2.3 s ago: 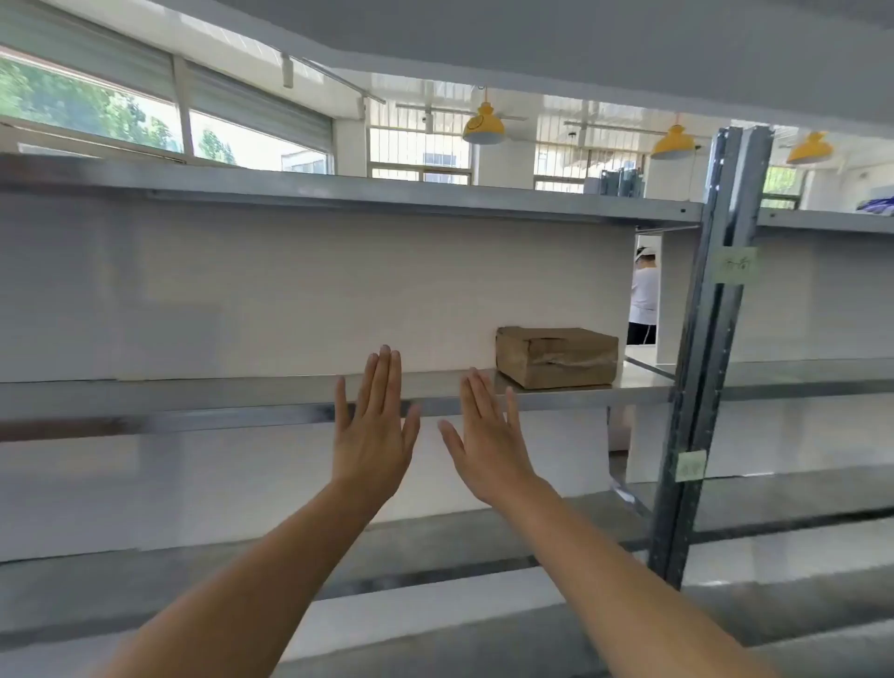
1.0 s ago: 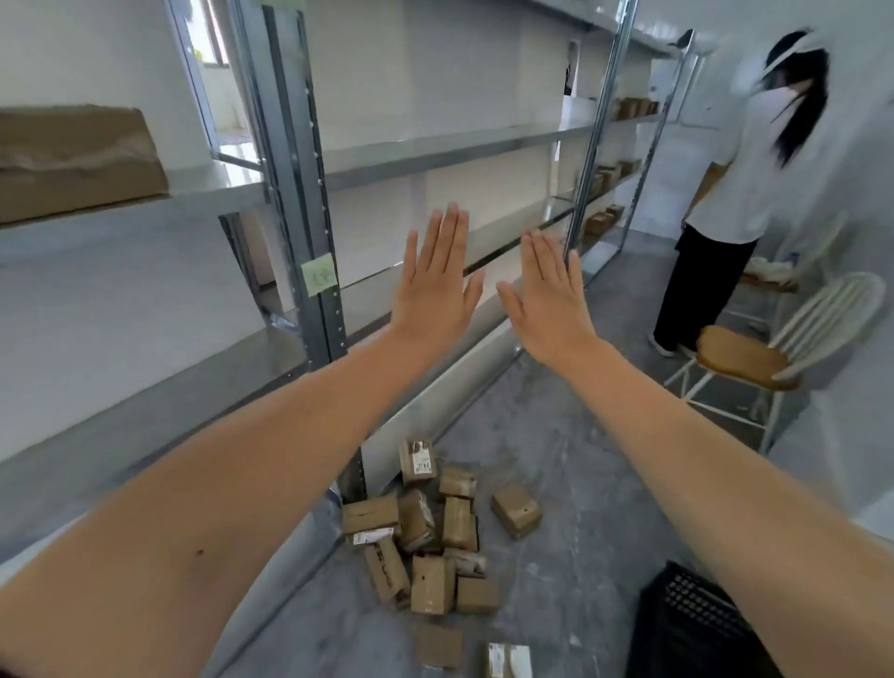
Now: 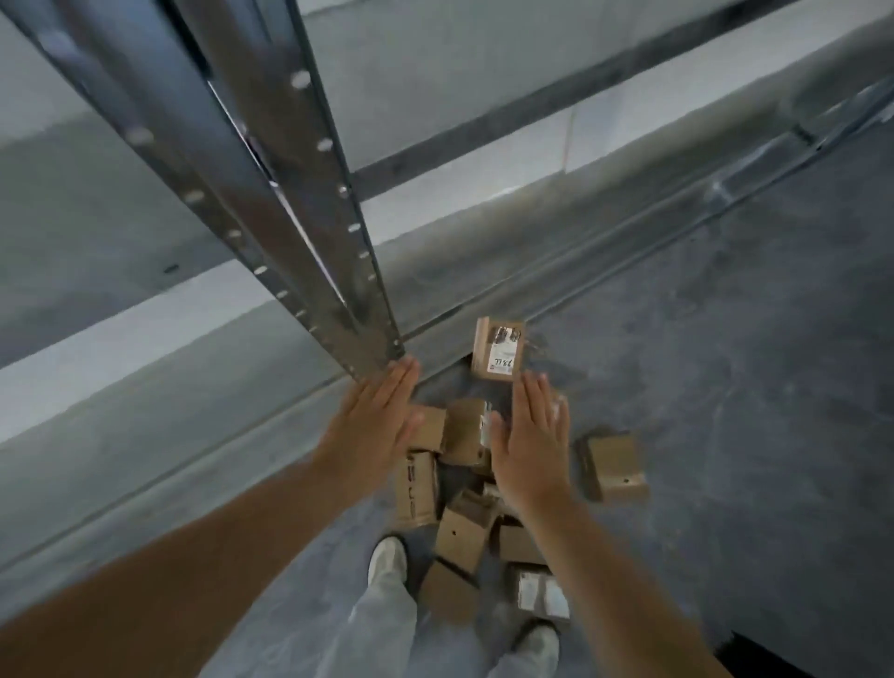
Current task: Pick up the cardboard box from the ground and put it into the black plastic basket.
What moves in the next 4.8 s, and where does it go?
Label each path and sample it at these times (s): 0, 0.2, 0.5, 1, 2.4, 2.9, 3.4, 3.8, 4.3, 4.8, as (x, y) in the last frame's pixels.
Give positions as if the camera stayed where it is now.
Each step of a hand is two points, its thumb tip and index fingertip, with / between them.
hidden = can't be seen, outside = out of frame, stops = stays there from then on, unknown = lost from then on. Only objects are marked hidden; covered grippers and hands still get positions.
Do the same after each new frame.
oblong cardboard box with white shipping label: (426, 428) (426, 428) (426, 428) (400, 425) hidden hidden hidden hidden hidden hidden
left hand: (419, 412)/(414, 362) (397, 436)/(389, 414) (378, 423)/(371, 416) (359, 418)/(366, 420) unknown
right hand: (495, 409)/(521, 371) (479, 437)/(489, 408) (450, 425)/(461, 404) (413, 433)/(438, 402) unknown

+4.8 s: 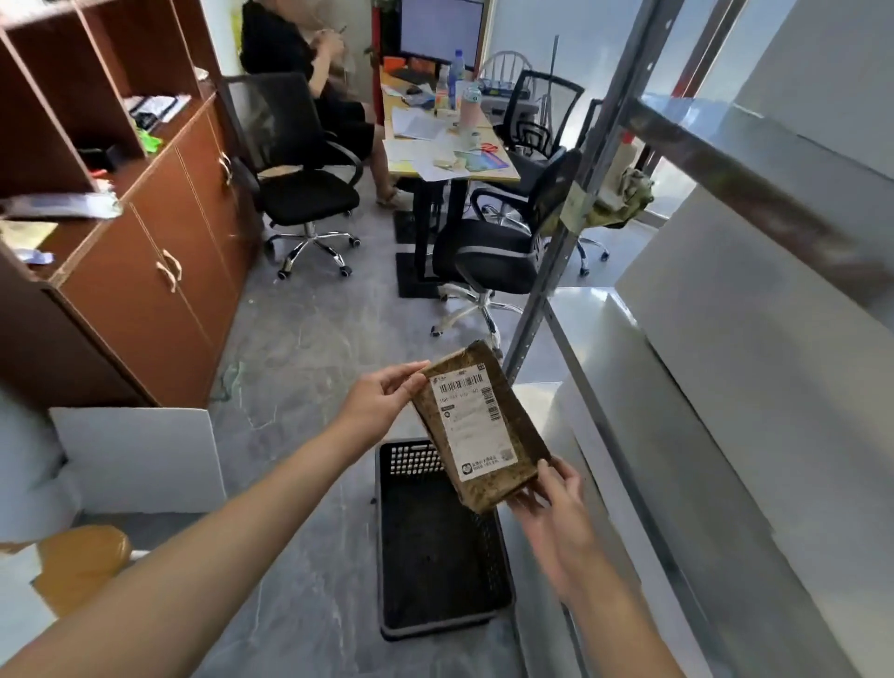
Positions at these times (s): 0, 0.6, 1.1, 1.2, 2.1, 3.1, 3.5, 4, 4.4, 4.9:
oblong cardboard box with white shipping label: (479, 426) (472, 416) (435, 486) (428, 492) (402, 485) (401, 497) stops
left hand: (424, 381)/(432, 369) (455, 377)/(464, 375) (417, 457)/(422, 458) (413, 464)/(417, 465) (401, 490)/(397, 465) (421, 351)/(422, 327) (526, 333)/(534, 287) unknown
right hand: (538, 468)/(539, 455) (507, 452)/(501, 452) (453, 513)/(454, 509) (445, 517)/(448, 513) (411, 519)/(418, 515) (453, 346)/(468, 336) (575, 362)/(604, 329) unknown

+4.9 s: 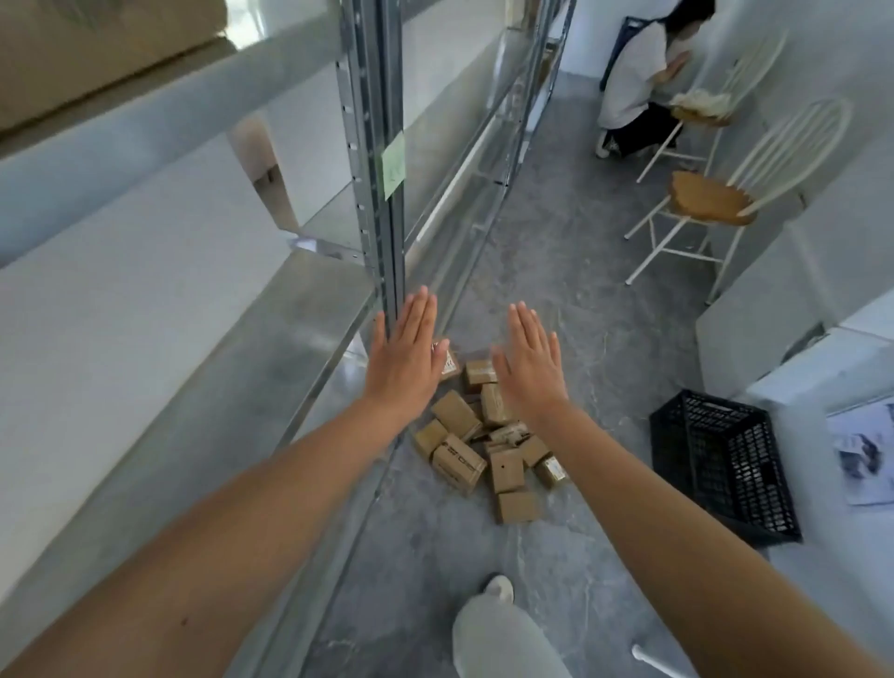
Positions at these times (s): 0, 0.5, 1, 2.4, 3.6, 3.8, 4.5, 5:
square cardboard box marked 50: (458, 463) (458, 463) (458, 463) (472, 355) outside hidden hidden hidden
left hand: (444, 337)/(429, 294) (487, 336)/(474, 315) (447, 409)/(440, 398) (458, 352)/(446, 342) unknown
right hand: (498, 344)/(515, 305) (516, 350)/(520, 331) (483, 423)/(490, 412) (508, 341)/(498, 354) outside unknown

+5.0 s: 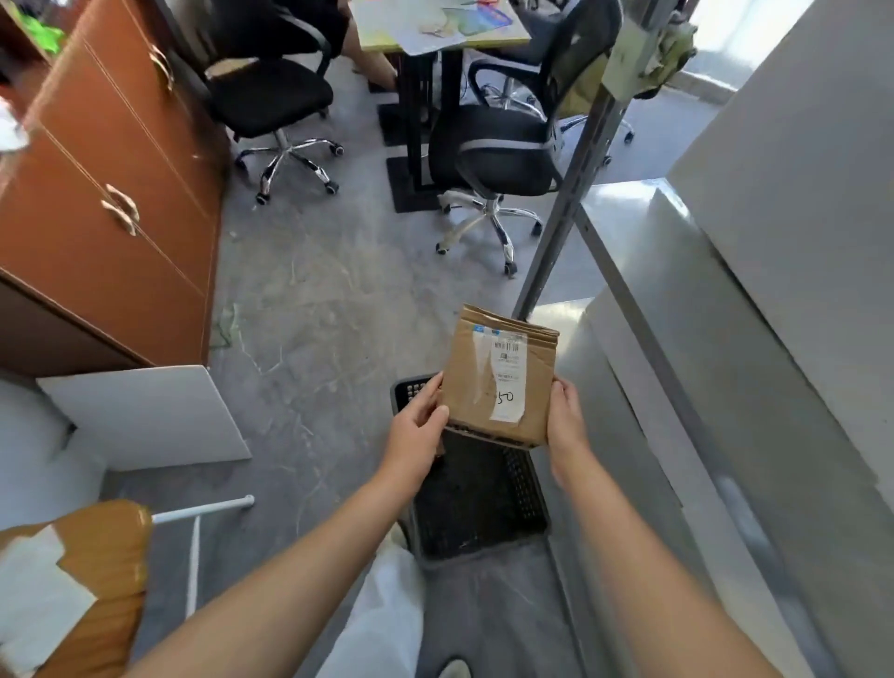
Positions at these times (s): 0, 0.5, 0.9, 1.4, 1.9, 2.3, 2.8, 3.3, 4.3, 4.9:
square cardboard box marked 50: (500, 377) (500, 368) (477, 403) (469, 419) (459, 418) (459, 412) (462, 417) (462, 417) hidden hidden
left hand: (447, 410)/(446, 374) (463, 398)/(469, 367) (445, 432)/(456, 405) (451, 445)/(447, 425) (456, 446)/(446, 429) (456, 422)/(448, 401) (452, 356)/(440, 336) (597, 314)/(597, 264) unknown
right hand: (557, 379)/(541, 376) (517, 370)/(528, 364) (485, 416)/(505, 398) (477, 426)/(490, 412) (471, 434)/(481, 409) (478, 423)/(484, 420) (494, 338)/(499, 330) (606, 306)/(643, 270) unknown

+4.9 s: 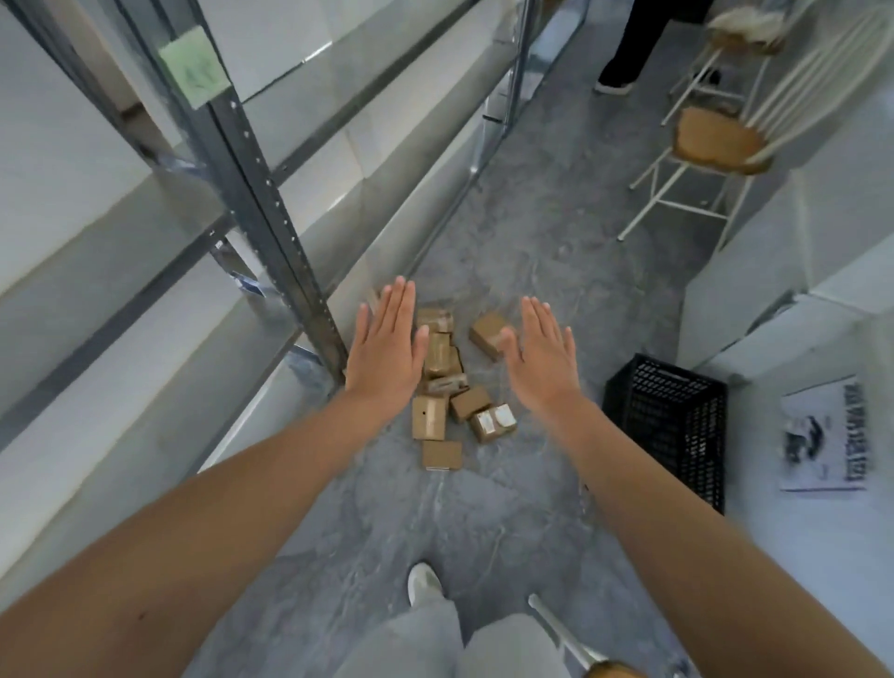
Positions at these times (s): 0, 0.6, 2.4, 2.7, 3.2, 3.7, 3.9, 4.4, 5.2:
cardboard box marked 786: (429, 417) (429, 417) (418, 332) (411, 218) outside outside outside hidden hidden
left hand: (419, 326)/(406, 285) (414, 272)/(400, 253) (402, 323)/(404, 329) (400, 227)/(393, 228) (284, 8)/outside outside outside unknown
right hand: (511, 329)/(529, 298) (468, 282)/(476, 267) (430, 319)/(429, 320) (435, 208)/(428, 204) outside outside outside unknown

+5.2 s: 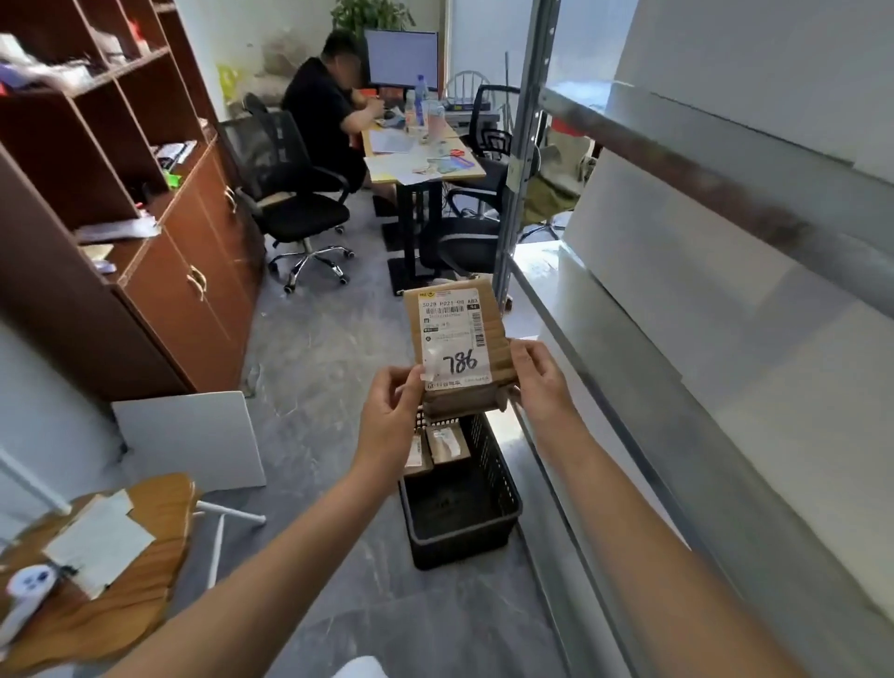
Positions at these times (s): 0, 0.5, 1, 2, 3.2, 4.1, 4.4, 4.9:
cardboard box marked 786: (458, 347) (426, 309) (428, 365) (428, 509) (426, 410) hidden hidden hidden
left hand: (422, 370)/(426, 378) (405, 325)/(406, 326) (409, 375)/(410, 372) (419, 509)/(410, 508) (442, 355)/(437, 344) outside unknown
right hand: (515, 344)/(498, 350) (463, 323)/(451, 322) (453, 366)/(448, 362) (434, 487)/(437, 487) (458, 359)/(465, 361) outside unknown

